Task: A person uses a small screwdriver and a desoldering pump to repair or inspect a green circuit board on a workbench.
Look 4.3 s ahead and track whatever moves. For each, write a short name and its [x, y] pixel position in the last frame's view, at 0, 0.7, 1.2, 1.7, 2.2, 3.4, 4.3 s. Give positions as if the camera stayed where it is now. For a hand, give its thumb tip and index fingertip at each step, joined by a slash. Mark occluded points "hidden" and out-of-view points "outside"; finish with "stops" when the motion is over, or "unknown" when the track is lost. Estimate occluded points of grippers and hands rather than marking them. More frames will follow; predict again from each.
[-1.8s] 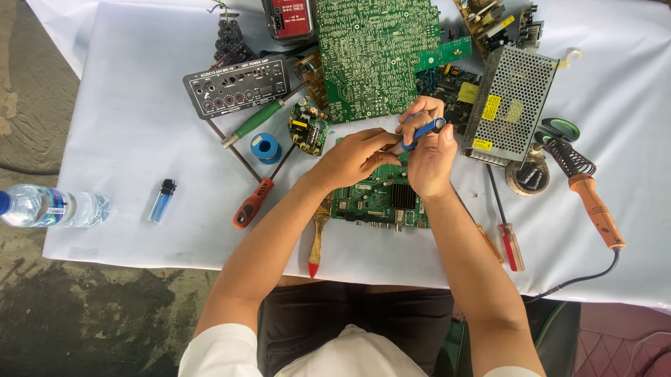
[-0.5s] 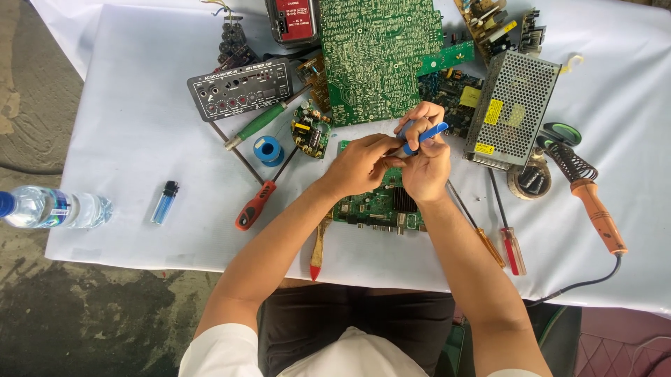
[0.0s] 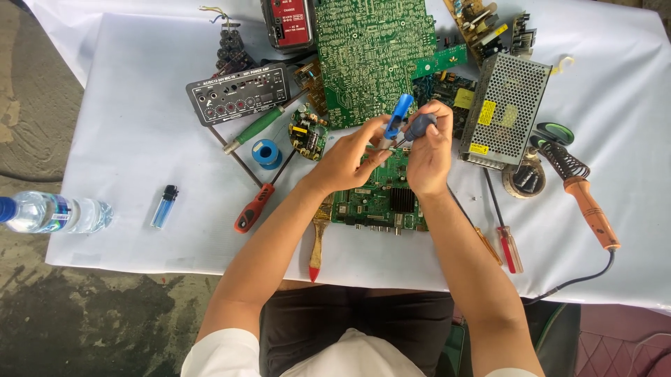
blue desoldering pump: [393, 126] [374, 120] [380, 126] [383, 130] [388, 136] [383, 146] [369, 141]
small screwdriver with gray-blue handle: [411, 133] [414, 134] [415, 136] [416, 136] [439, 131] [453, 126] [446, 132]
left hand: [390, 156]/[395, 124] [384, 145]/[374, 104] [386, 151]/[379, 113] [391, 154]/[384, 116] [397, 163]/[388, 121] [402, 171]/[386, 126] [399, 149]/[372, 133]
right hand: [431, 128]/[423, 113] [426, 125]/[420, 117] [428, 125]/[419, 121] [430, 125]/[420, 121] [465, 118]/[466, 107] [483, 112]/[481, 102] [471, 110]/[465, 103]

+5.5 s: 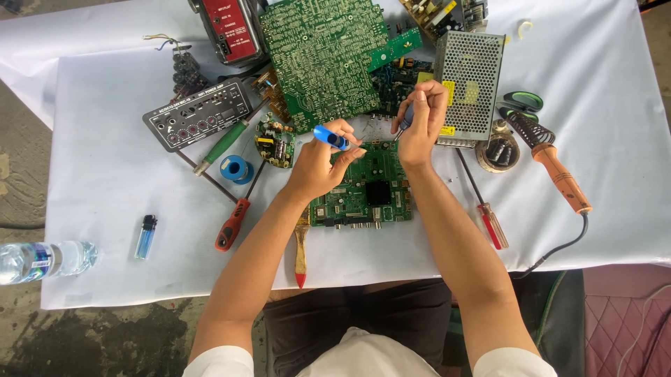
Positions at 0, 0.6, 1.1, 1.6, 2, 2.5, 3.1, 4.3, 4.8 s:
blue desoldering pump: [334, 139] [332, 138] [321, 137] [312, 137] [321, 138] [327, 150] [328, 158] [312, 139] [313, 140]
left hand: [359, 148]/[346, 131] [341, 148]/[344, 143] [333, 145]/[335, 145] [323, 142]/[328, 140] [336, 144]/[334, 144] [339, 154]/[337, 156] [337, 163]/[335, 166] [301, 145]/[331, 148] [304, 145]/[333, 152]

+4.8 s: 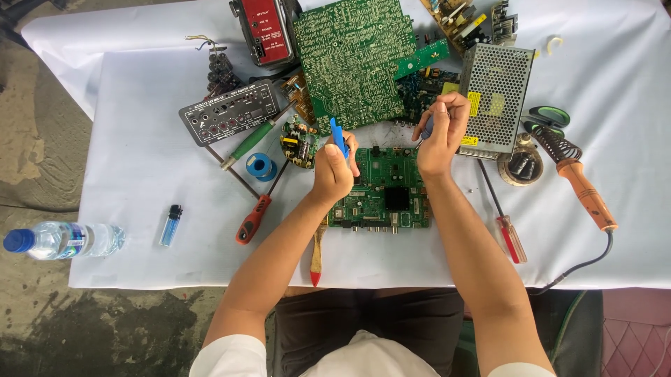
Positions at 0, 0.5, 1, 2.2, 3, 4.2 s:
blue desoldering pump: [339, 141] [340, 142] [336, 142] [340, 145] [354, 147] [354, 154]
small screwdriver with gray-blue handle: [427, 129] [427, 129] [426, 129] [425, 126] [391, 136] [392, 183]
left hand: [330, 145]/[356, 154] [328, 148]/[356, 154] [330, 158]/[354, 153] [345, 150]/[350, 139] [370, 160]/[368, 143] [361, 158]/[369, 145]
right hand: [445, 105]/[440, 101] [444, 105]/[441, 101] [444, 107]/[441, 102] [418, 117]/[425, 108] [379, 130]/[399, 107] [389, 189]/[387, 180]

